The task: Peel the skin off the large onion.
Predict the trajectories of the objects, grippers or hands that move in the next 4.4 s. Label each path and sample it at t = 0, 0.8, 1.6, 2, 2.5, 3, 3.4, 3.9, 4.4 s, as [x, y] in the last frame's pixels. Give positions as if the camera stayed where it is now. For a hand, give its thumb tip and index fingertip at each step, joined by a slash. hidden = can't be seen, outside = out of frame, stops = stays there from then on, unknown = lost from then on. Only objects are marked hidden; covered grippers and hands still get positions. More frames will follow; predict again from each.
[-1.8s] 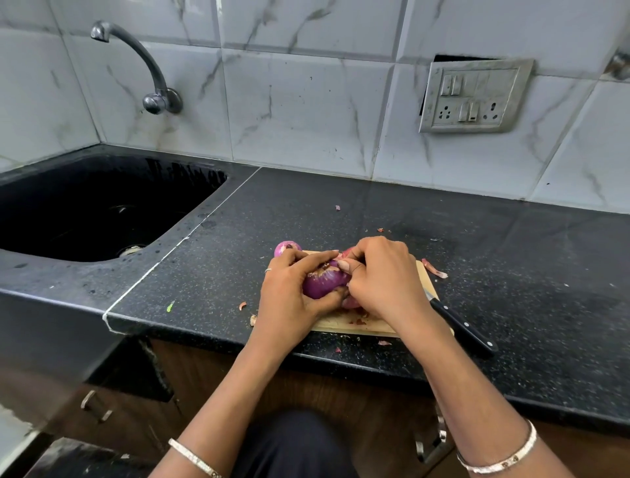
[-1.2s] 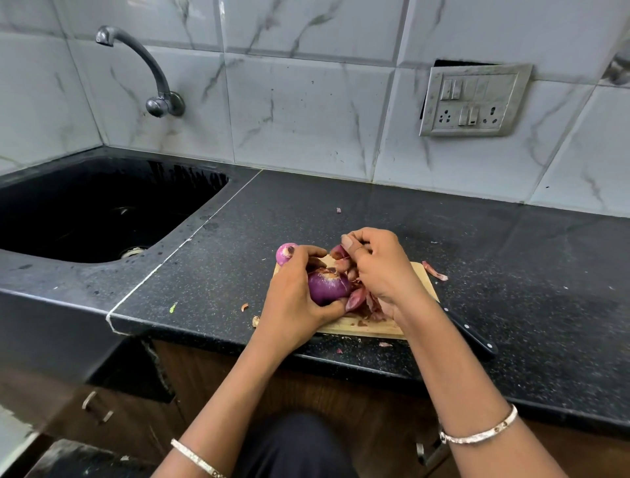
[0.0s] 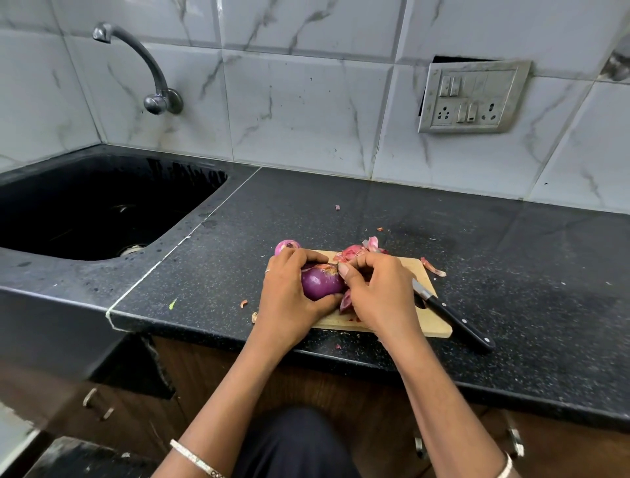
large purple onion: [322, 282] [318, 280] [315, 279] [309, 275] [307, 265] [300, 268] [302, 270] [300, 272] [298, 273]
left hand: [338, 297]/[322, 262] [341, 298]/[333, 262] [336, 299]/[320, 251] [333, 301]/[308, 245] [319, 269]/[315, 234] [301, 249]/[314, 240] [298, 246]/[311, 237] [295, 258]/[307, 241] [288, 256]/[303, 242]
right hand: [343, 264]/[342, 273] [342, 269]/[340, 264] [324, 267]/[324, 259] [326, 269]/[323, 267] [323, 256]/[320, 257] [311, 254]/[307, 255] [343, 257]/[327, 250] [314, 262]/[316, 255] [315, 263]/[309, 259]

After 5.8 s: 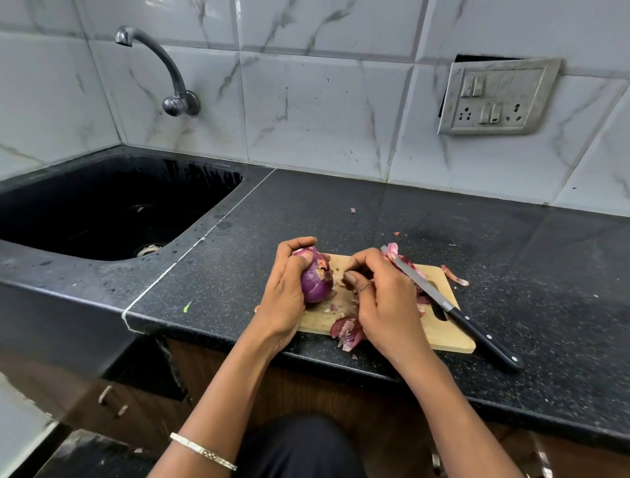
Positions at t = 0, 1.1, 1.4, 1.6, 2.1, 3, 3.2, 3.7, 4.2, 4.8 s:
black-handled knife: [452, 309] [441, 300] [462, 281] [403, 291] [359, 300] [350, 289] [341, 268] [345, 284] [348, 288] [381, 276]
left hand: [309, 255]/[317, 244] [343, 285]/[329, 248] [336, 287]/[326, 248] [341, 291]/[329, 249] [340, 289]/[333, 253] [340, 289]/[334, 252] [339, 290]/[333, 253] [342, 290]/[334, 253] [340, 290]/[328, 253] [325, 302]/[302, 263]
right hand: [355, 274]/[349, 275] [431, 304]/[443, 291] [464, 286]/[468, 284] [396, 294]/[394, 266] [359, 302]/[359, 261] [350, 301]/[352, 257] [343, 287]/[347, 248] [349, 305]/[352, 259] [360, 303]/[354, 273] [373, 279]/[367, 284]

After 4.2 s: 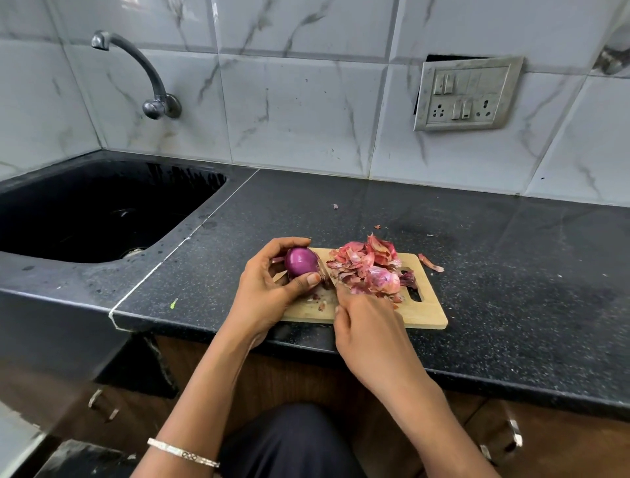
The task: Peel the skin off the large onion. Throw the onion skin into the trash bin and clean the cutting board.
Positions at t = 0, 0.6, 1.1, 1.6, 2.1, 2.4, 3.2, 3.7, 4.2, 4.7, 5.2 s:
large purple onion: [302, 264] [289, 274] [288, 274] [286, 279] [278, 272] [275, 269] [276, 278] [279, 280] [273, 277] stops
black-handled knife: [328, 276] [357, 264] [332, 258] [390, 240] [330, 271] [352, 254] [433, 268] [430, 268] [449, 292] stops
pile of onion skins: [368, 268] [368, 268] [368, 268] [368, 268] [368, 268] [368, 268] [368, 268] [368, 268] [386, 300] [385, 313] [386, 283]
left hand: [321, 280]/[309, 245] [307, 291]/[285, 255] [308, 294]/[295, 249] [307, 301]/[286, 257] [296, 295]/[271, 252] [296, 294]/[269, 247] [304, 288]/[265, 260] [311, 289]/[271, 253] [314, 298]/[259, 246] [316, 294]/[269, 242] [368, 317]/[349, 214]
right hand: [340, 290]/[334, 263] [351, 267]/[346, 272] [312, 261]/[323, 270] [377, 250]/[374, 241] [321, 260]/[309, 271] [349, 243]/[333, 254] [437, 275]/[442, 273] [440, 279]/[448, 274] [331, 258]/[354, 233] [367, 255]/[376, 236] [381, 334]/[401, 271]

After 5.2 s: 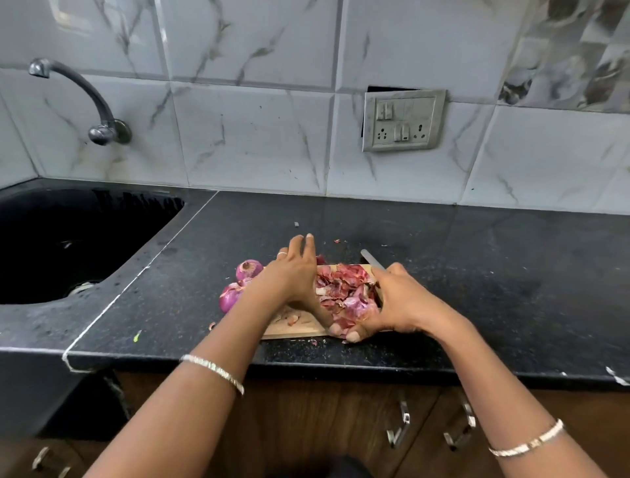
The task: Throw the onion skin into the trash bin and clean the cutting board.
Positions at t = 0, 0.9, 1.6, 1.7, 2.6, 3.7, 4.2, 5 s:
pile of onion skins: [345, 293] [341, 271] [384, 244] [411, 245] outside outside outside hidden
left hand: [334, 327]/[309, 232] [329, 307]/[327, 278] [367, 279]/[367, 249] [393, 281]/[393, 248] outside outside outside/[514, 474] [289, 286]/[282, 275]
right hand: [347, 341]/[361, 280] [346, 303]/[339, 294] [374, 278]/[372, 268] [401, 282]/[398, 269] outside outside [540, 472]/[533, 457] [313, 281]/[322, 257]

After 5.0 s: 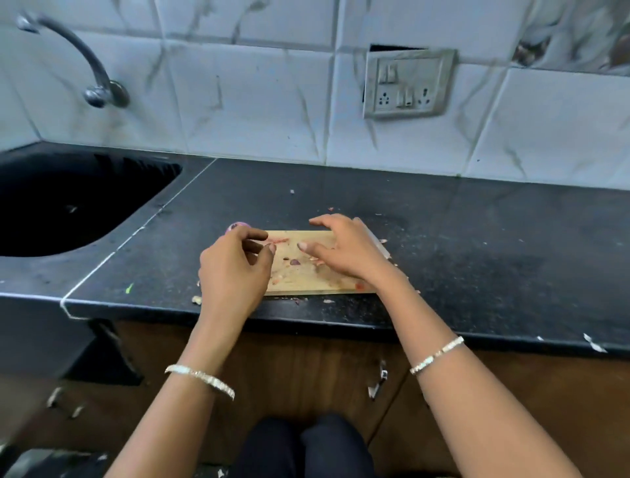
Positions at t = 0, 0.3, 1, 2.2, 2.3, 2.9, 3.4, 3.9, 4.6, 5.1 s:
small onion skin scraps: [320, 267] [320, 267] [326, 259] hidden hidden [306, 277] [316, 276] [316, 278] [329, 279] [465, 322]
left hand: [272, 245]/[265, 235] [263, 250]/[265, 240] [291, 280]/[273, 262] [270, 301]/[259, 289] [270, 301]/[259, 289] [298, 299]/[260, 269] [308, 299]/[277, 276] [313, 298]/[305, 265] [323, 285]/[321, 270] [454, 322]/[454, 312]
right hand: [299, 244]/[311, 222] [268, 251]/[269, 239] [333, 248]/[333, 262] [265, 277]/[259, 264] [279, 280]/[275, 272] [308, 262]/[306, 251] [337, 308]/[340, 253] [317, 297]/[318, 262] [333, 285]/[329, 270] [460, 332]/[465, 320]

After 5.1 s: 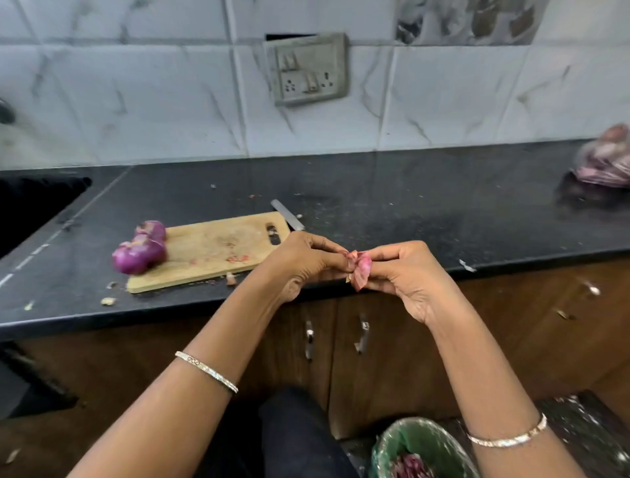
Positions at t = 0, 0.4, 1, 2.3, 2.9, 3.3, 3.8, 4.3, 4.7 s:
small onion skin scraps: [357, 268] [472, 385] [471, 447] hidden hidden hidden hidden hidden hidden
left hand: [350, 270]/[348, 261] [466, 396]/[462, 385] [458, 449]/[467, 442] [296, 266]/[301, 265] [176, 271]/[187, 276] [174, 281]/[176, 272] [183, 278]/[182, 270] [184, 275]/[183, 267] [173, 271]/[174, 267]
right hand: [354, 277]/[355, 266] [473, 402]/[472, 391] [470, 460]/[470, 452] [319, 252]/[315, 243] [207, 243]/[215, 234] [202, 229]/[212, 232] [250, 218]/[249, 227] [279, 231]/[273, 228] [252, 235]/[242, 235]

